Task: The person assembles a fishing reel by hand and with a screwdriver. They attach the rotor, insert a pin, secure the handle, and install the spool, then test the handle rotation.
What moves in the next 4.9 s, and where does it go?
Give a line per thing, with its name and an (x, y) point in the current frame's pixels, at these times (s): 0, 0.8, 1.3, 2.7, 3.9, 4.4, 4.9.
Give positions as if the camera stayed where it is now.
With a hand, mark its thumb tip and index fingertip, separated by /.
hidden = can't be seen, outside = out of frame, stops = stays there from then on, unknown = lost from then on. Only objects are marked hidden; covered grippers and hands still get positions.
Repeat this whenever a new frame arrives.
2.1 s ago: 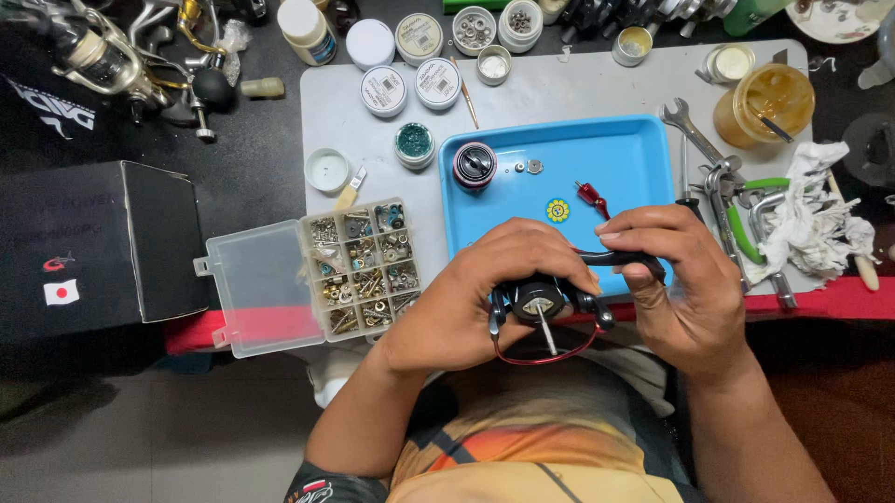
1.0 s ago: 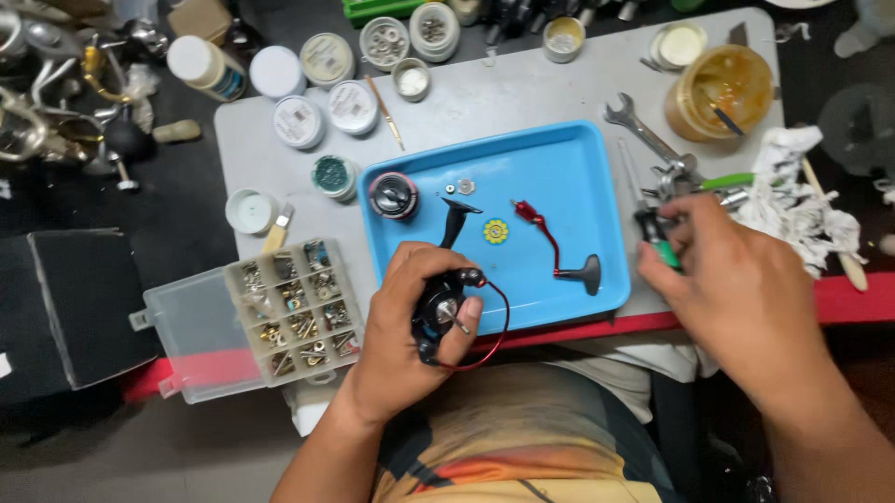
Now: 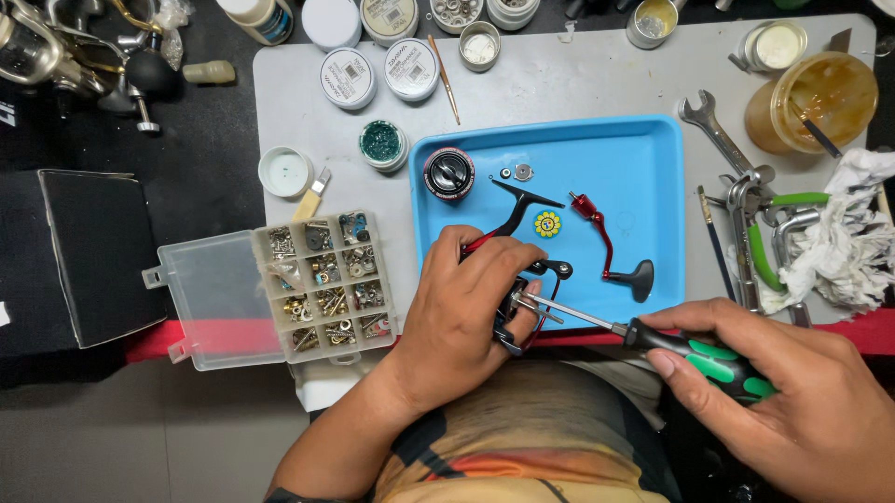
green and black screwdriver: (657, 340) (642, 344) (634, 334) (643, 317) (639, 343) (635, 331) (640, 333)
right hand: (665, 366)/(656, 323) (624, 369)/(652, 330) (608, 354)/(660, 338) (683, 335)/(650, 307) (622, 342)/(626, 375) (611, 352)/(643, 308) (614, 353)/(660, 315)

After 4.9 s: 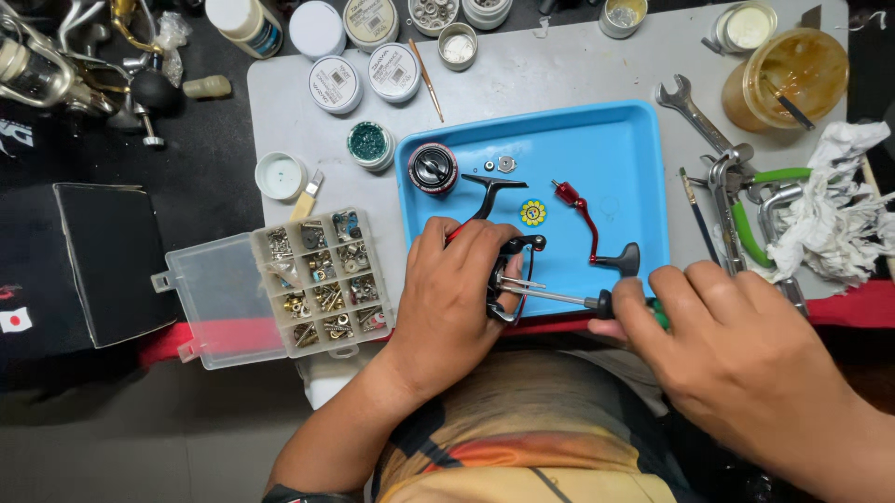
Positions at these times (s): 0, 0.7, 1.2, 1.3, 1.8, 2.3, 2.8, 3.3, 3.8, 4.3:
black and red fishing reel body: (474, 260) (476, 259) (483, 257) (485, 257) (485, 239) (503, 263) (499, 257) (504, 259) (476, 249) (494, 271)
black rotor with red bail wire: (503, 279) (506, 275) (514, 272) (516, 273) (521, 268) (514, 283) (507, 275) (510, 280) (479, 270) (490, 289)
green and black screwdriver: (615, 306) (617, 303) (624, 305) (628, 299) (725, 243) (702, 240) (679, 237) stops
L-shaped steel socket wrench: (724, 214) (724, 214) (724, 214) (724, 214) (724, 214) (724, 214) (724, 214) (724, 214) (724, 214) (737, 198)
thin metal retaining ring: hidden hidden hidden hidden hidden hidden (515, 278) (522, 280) (593, 239) (579, 226)
small silver rotor nut: hidden hidden hidden hidden hidden (518, 284) (507, 280) (495, 275) (484, 270) (490, 287)
left hand: (513, 265)/(515, 239) (510, 265)/(514, 235) (521, 259)/(523, 229) (528, 259)/(524, 230) (478, 257)/(514, 242) (519, 298)/(538, 250) (527, 295)/(531, 249) (521, 292)/(525, 259) (508, 268)/(504, 231) (540, 284)/(539, 252)
right hand: (596, 330)/(638, 290) (597, 331)/(641, 290) (676, 306)/(642, 292) (604, 327)/(639, 269) (722, 263)/(750, 236) (610, 292)/(626, 253) (525, 290)/(528, 269) (536, 304)/(539, 285) (599, 244)/(607, 242) (732, 208)/(750, 189)

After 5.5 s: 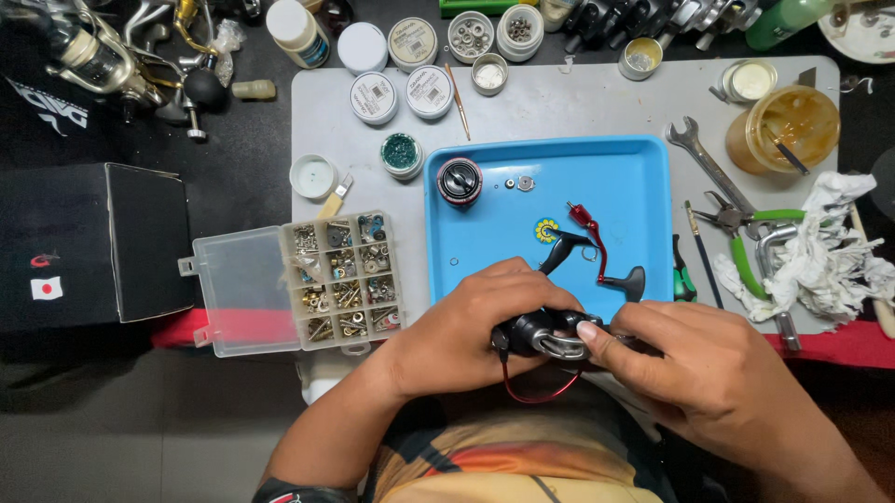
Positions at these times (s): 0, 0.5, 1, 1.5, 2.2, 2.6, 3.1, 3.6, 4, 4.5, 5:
black and red fishing reel body: (523, 313) (502, 279) (508, 281) stops
black rotor with red bail wire: (536, 333) (520, 292) (512, 300) (525, 298) (526, 299) (529, 302) (525, 300) stops
L-shaped steel socket wrench: (587, 349) (615, 346) (714, 209) (721, 219) stops
small silver rotor nut: hidden (522, 291) (514, 300) (529, 298) hidden hidden hidden hidden hidden (532, 293) (568, 302)
left hand: (562, 347)/(578, 321) (536, 281)/(554, 246) (553, 292)/(560, 266) (554, 305)/(558, 265) (525, 289)/(553, 256) (531, 291)/(558, 258) (536, 290)/(558, 260) (528, 292)/(559, 259) (526, 292)/(556, 259) (529, 293)/(556, 259) (545, 290)/(556, 258)
right hand: (610, 356)/(581, 331) (613, 380)/(611, 344) (715, 226)/(727, 207) (568, 340)/(551, 313) (534, 315)/(535, 296) (537, 317)/(536, 296) (538, 321)/(532, 297) (532, 312)/(538, 287) (545, 300)/(535, 279) (543, 299)/(541, 283) (564, 308)/(574, 304)

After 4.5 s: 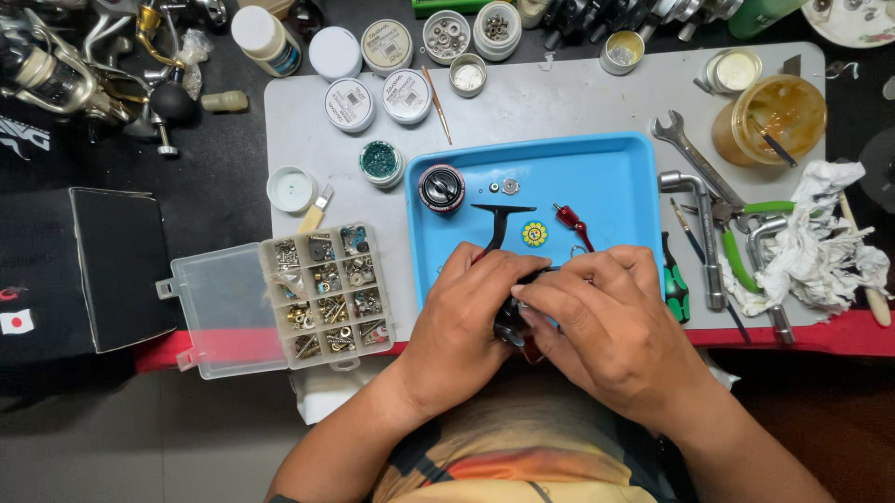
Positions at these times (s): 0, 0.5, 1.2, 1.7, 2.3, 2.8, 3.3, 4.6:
black and red fishing reel body: (498, 286) (497, 288) (494, 290) (485, 298) (488, 317) (449, 295) (419, 297) (520, 301)
black rotor with red bail wire: (516, 310) (516, 306) (515, 306) (597, 267) (603, 179) stops
small silver rotor nut: (520, 306) (556, 316) hidden hidden (595, 278) stops
left hand: (518, 304)/(543, 269) (534, 300)/(544, 268) (519, 305)/(513, 248) (517, 286)/(465, 243) (539, 327)/(487, 297) (497, 318)/(476, 274) (457, 303)/(442, 280) (532, 337)/(537, 285)
right hand: (532, 310)/(529, 295) (553, 322)/(562, 317) (553, 433)/(577, 247) (592, 311)/(660, 196) (572, 203)/(622, 143) (541, 288)/(538, 268) (532, 279)/(541, 271) (566, 330)/(568, 320)

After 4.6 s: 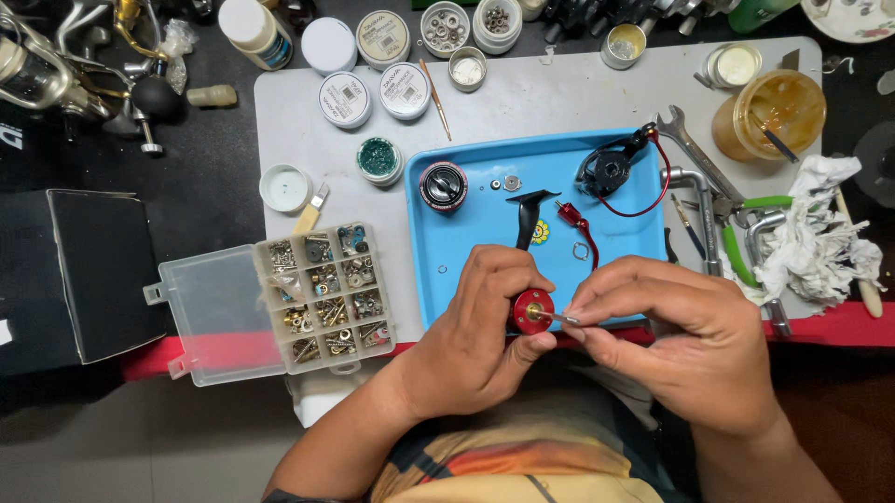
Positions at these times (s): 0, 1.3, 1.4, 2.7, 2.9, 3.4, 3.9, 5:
black and red fishing reel body: (529, 303) (527, 293) (528, 293) (530, 295) (530, 296) (528, 296) (503, 290) (504, 298)
green and black screwdriver: (671, 251) (671, 251) (671, 251) (671, 251) (671, 251) (671, 251) (671, 251) (672, 354)
left hand: (544, 342)/(545, 286) (549, 316)/(538, 273) (547, 312)/(539, 276) (547, 323)/(544, 281) (548, 329)/(545, 282) (542, 327)/(543, 283) (553, 320)/(519, 288) (547, 315)/(523, 295)
right hand: (574, 332)/(577, 322) (562, 314)/(565, 304) (563, 315)/(565, 303) (561, 322)/(561, 309) (562, 323)/(561, 311) (567, 331)/(568, 321) (682, 285)/(693, 245) (688, 387)/(678, 344)

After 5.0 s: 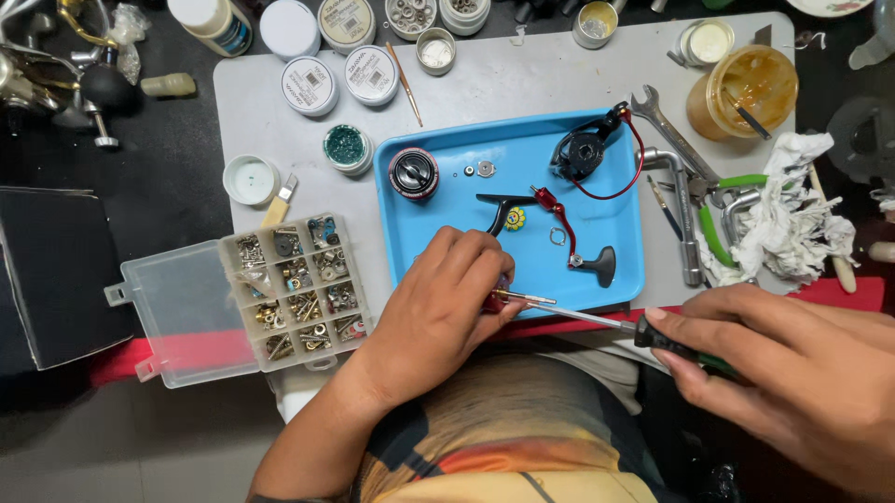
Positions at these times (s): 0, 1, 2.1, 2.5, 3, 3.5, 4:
green and black screwdriver: (650, 333) (618, 327) (609, 339) (608, 349) (610, 345) (608, 357) (600, 360)
left hand: (526, 300)/(502, 280) (513, 302)/(497, 283) (515, 282)/(492, 279) (508, 295)/(497, 286) (511, 293)/(495, 287) (508, 283)/(489, 285) (503, 283)/(488, 287)
right hand: (669, 366)/(658, 323) (657, 365)/(628, 321) (610, 367)/(623, 326) (617, 362)/(597, 323) (607, 364)/(625, 319) (616, 383)/(608, 351) (605, 355)/(624, 393)

